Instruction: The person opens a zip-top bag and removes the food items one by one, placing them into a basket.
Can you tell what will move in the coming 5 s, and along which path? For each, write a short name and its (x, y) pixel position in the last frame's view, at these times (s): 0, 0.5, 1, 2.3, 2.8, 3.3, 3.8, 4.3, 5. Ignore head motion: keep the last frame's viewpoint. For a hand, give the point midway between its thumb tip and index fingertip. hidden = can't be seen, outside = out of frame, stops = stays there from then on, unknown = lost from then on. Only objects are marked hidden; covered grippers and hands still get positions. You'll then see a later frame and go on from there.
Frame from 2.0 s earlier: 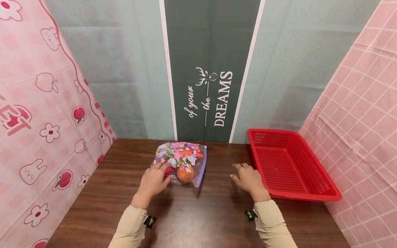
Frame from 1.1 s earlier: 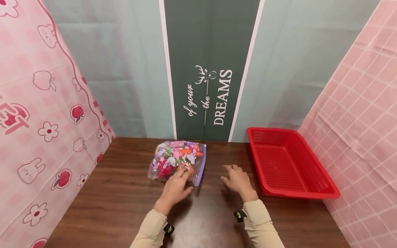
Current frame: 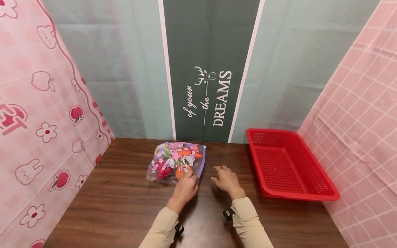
left hand: (199, 185) (196, 179) (195, 178) (188, 174) (185, 173) (182, 174) (178, 172) (178, 172) (176, 177)
right hand: (217, 174) (216, 175) (217, 178) (222, 172) (221, 172) (220, 174) (224, 171) stops

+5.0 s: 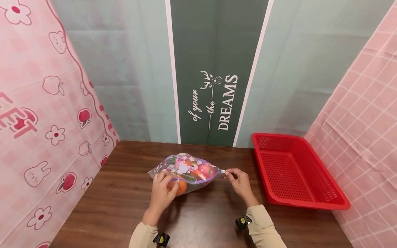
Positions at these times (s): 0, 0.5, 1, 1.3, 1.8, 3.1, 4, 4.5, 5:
left hand: (180, 182) (191, 181) (207, 179) (215, 176) (221, 175) (218, 173) (213, 174) (209, 175) (209, 174)

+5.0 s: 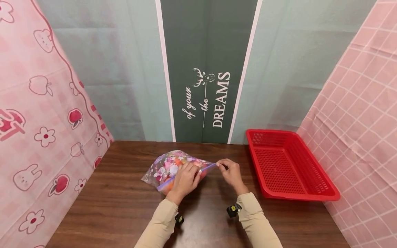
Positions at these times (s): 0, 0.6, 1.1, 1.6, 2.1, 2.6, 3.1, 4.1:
left hand: (203, 172) (196, 173) (194, 175) (190, 175) (187, 177) (183, 179) (178, 181) (172, 185)

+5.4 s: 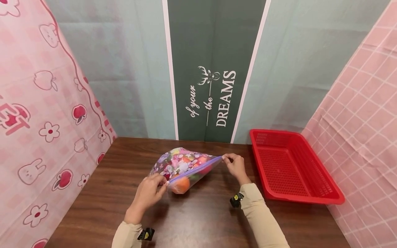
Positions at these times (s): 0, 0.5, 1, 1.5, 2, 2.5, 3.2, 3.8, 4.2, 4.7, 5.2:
left hand: (168, 186) (171, 185) (180, 184) (198, 180) (197, 173) (196, 167) (187, 167) (194, 166) (193, 166) (194, 168) (195, 169)
right hand: (227, 158) (227, 168) (221, 173) (218, 173) (218, 174) (219, 187) (223, 185) (222, 186) (222, 186) (218, 179) (213, 176)

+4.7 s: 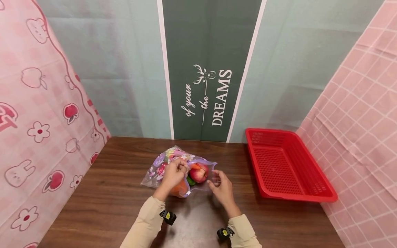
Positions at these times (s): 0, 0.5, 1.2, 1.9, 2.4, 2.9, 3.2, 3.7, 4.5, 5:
red apple: (198, 173) (198, 173) (200, 174) (200, 175) (205, 176) (216, 175) (222, 174) (233, 171) (243, 168) (253, 168)
right hand: (214, 179) (209, 176) (205, 176) (205, 177) (210, 178) (221, 176) (227, 175) (238, 172) (248, 169) (260, 168)

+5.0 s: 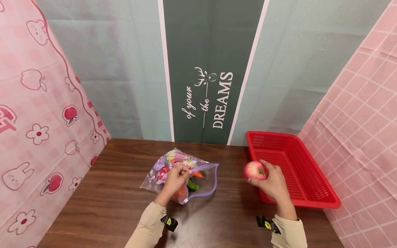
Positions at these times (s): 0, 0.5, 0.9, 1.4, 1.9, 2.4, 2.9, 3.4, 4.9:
red apple: (255, 172) (270, 173) (275, 177) (272, 180) (270, 183) stops
right hand: (261, 173) (276, 174) (283, 177) (280, 180) (278, 183) (278, 183) (278, 180) (277, 181) (240, 182)

